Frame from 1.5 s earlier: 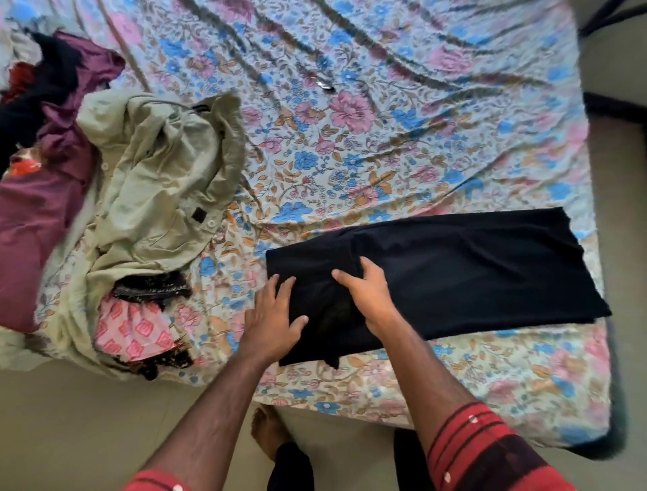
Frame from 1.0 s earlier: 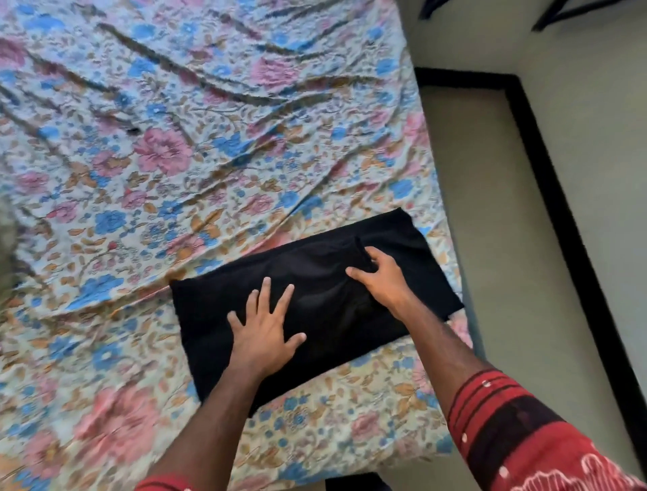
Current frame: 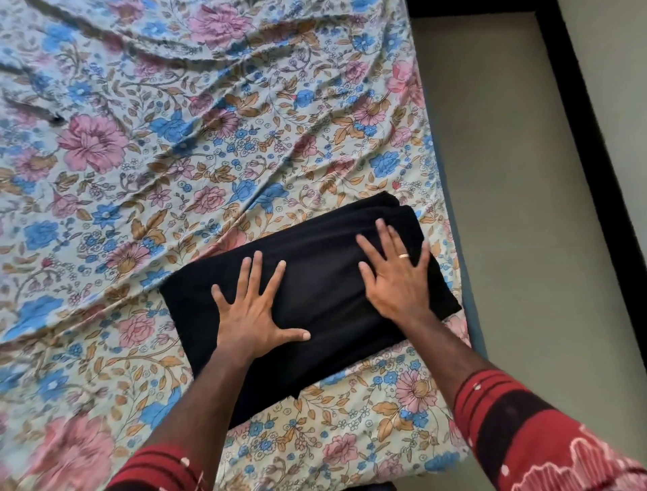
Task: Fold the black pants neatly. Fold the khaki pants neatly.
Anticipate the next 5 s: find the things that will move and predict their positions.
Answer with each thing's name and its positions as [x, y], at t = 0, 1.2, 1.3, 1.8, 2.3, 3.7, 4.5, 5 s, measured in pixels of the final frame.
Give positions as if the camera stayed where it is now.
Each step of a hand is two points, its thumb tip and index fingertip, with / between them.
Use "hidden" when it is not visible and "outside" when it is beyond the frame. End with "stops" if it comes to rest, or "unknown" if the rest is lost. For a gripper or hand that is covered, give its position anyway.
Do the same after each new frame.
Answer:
black pants: [313, 299] [304, 299] [306, 301] [252, 320] [256, 320] [345, 117] [355, 121] [355, 121]
left hand: [312, 332]/[276, 259] [335, 342]/[299, 256] [335, 343]/[301, 256] [171, 336]/[170, 334] [135, 324]/[180, 345] [313, 83]/[306, 68] [224, 116]/[215, 120] outside
right hand: [362, 265]/[361, 235] [395, 263]/[393, 241] [387, 266]/[380, 236] [194, 328]/[202, 282] [167, 351]/[161, 341] [377, 69]/[383, 54] [269, 88]/[266, 85] outside

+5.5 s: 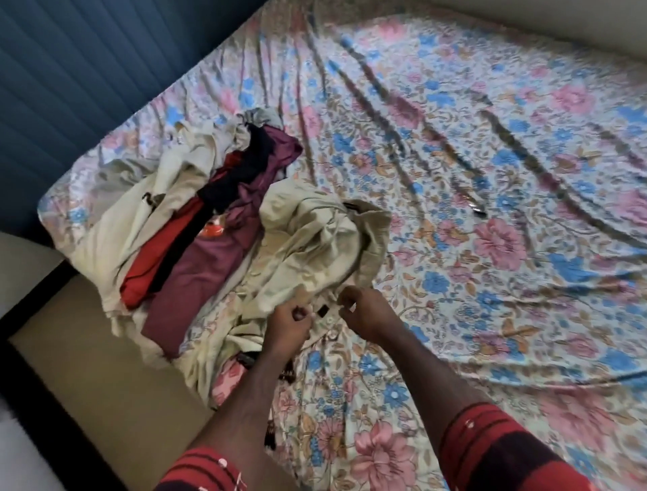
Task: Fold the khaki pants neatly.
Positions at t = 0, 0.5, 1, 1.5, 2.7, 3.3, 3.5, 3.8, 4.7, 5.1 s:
khaki cargo pants: [303, 263] [300, 273] [316, 271] [296, 284] outside [587, 205] [610, 130] hidden [491, 363] [521, 187]
left hand: [312, 319]/[310, 318] [290, 300]/[287, 301] [323, 276]/[322, 272] [395, 288]/[372, 254] unknown
right hand: [343, 313]/[338, 307] [353, 260]/[356, 255] [395, 258]/[392, 264] [350, 349]/[338, 310] unknown

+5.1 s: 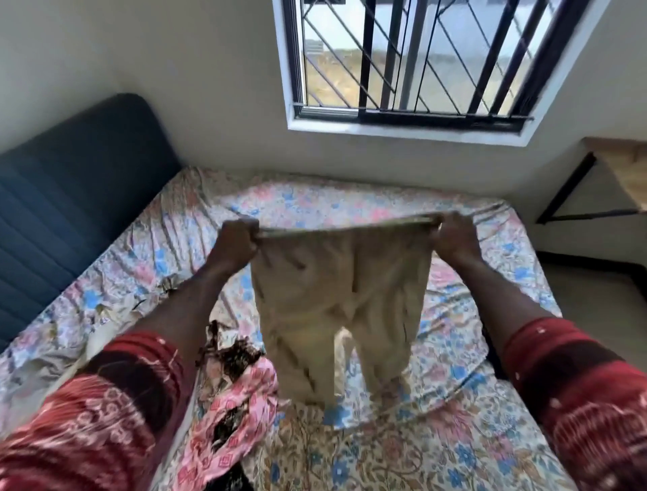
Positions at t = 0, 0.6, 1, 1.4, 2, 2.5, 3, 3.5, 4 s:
khaki cargo pants: [342, 304] [352, 232] [369, 389] [378, 459] outside [381, 490] outside [341, 483] [339, 473]
left hand: [252, 231]/[258, 233] [265, 264]/[265, 256] outside/[318, 489] outside outside outside outside outside outside
right hand: [437, 216]/[433, 219] [454, 257]/[460, 262] [463, 459]/[449, 445] outside outside outside outside outside outside

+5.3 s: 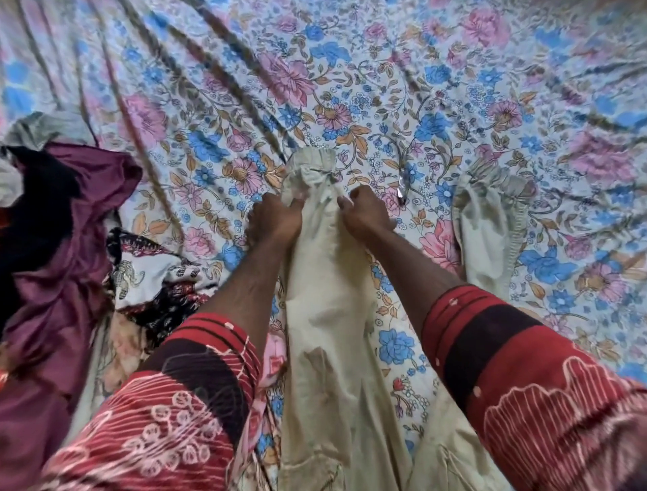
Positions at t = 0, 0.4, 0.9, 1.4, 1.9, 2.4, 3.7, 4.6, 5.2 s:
khaki cargo pants: [339, 385] [339, 380] [368, 406] [429, 419] [423, 409] [416, 398] [327, 360] [348, 440] [362, 482]
left hand: [299, 193]/[280, 208] [294, 194]/[273, 165] [399, 228]/[388, 223] [460, 271]/[478, 250] [445, 233]/[446, 241] [454, 230]/[437, 237] [268, 189]/[274, 199] [290, 334]/[343, 337] [315, 429]/[307, 425]
right hand: [339, 197]/[349, 200] [333, 181]/[343, 177] [493, 215]/[509, 207] [491, 210]/[487, 212] [490, 230]/[493, 233] [505, 186]/[476, 202] [333, 165]/[334, 169] [366, 375]/[350, 357] [373, 415]/[373, 388]

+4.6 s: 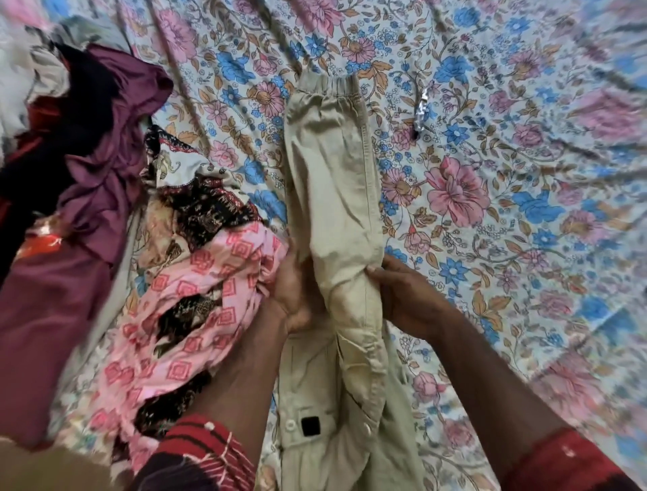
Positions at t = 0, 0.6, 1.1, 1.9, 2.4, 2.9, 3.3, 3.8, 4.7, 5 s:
khaki cargo pants: [342, 324] [349, 359] [348, 361] [334, 288] [339, 261] [336, 258] [337, 268] [341, 313] [355, 362] [361, 376]
left hand: [301, 231]/[346, 246] [315, 312]/[308, 313] [381, 386]/[342, 335] [314, 112]/[310, 120] [321, 84]/[334, 82] [319, 84]/[318, 79] [308, 170]/[300, 173] [322, 238]/[303, 241] [328, 391]/[305, 369] [327, 417]/[308, 396]
right hand: [363, 272]/[351, 260] [365, 303]/[367, 288] [347, 289]/[352, 264] [311, 163]/[289, 139] [349, 84]/[347, 90] [345, 83]/[349, 68] [349, 146]/[360, 165] [363, 247]/[364, 245] [375, 292]/[377, 284] [385, 352]/[381, 328]

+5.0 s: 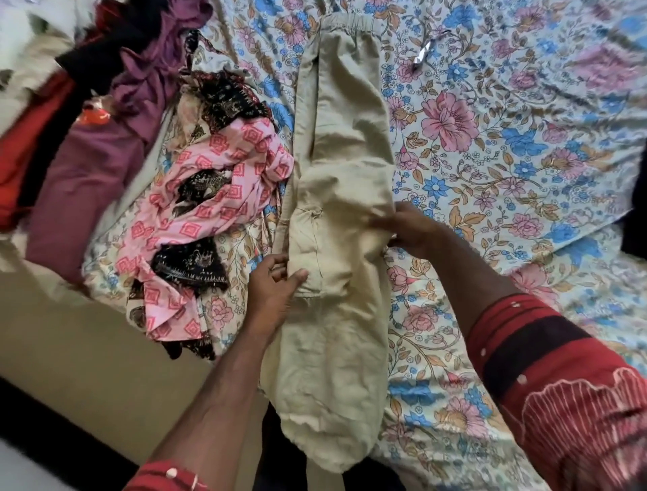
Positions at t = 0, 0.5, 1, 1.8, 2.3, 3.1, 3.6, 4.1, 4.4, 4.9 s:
khaki cargo pants: [339, 248] [341, 259] [332, 281] [330, 297] [328, 299] [326, 380] [341, 348] [353, 214] [352, 177] [349, 184]
left hand: [306, 274]/[293, 258] [292, 330]/[290, 321] [283, 378]/[280, 367] [295, 428]/[283, 411] [284, 457]/[257, 412] outside [283, 352]/[297, 337] [307, 132]/[312, 124] [310, 60]/[303, 61] [344, 151]/[330, 116]
right hand: [361, 225]/[362, 219] [362, 282]/[371, 245] [343, 377]/[391, 349] [336, 442]/[353, 395] outside/[342, 435] outside [388, 398]/[402, 314] [388, 160]/[403, 125] [373, 87]/[388, 59] [348, 122]/[349, 93]

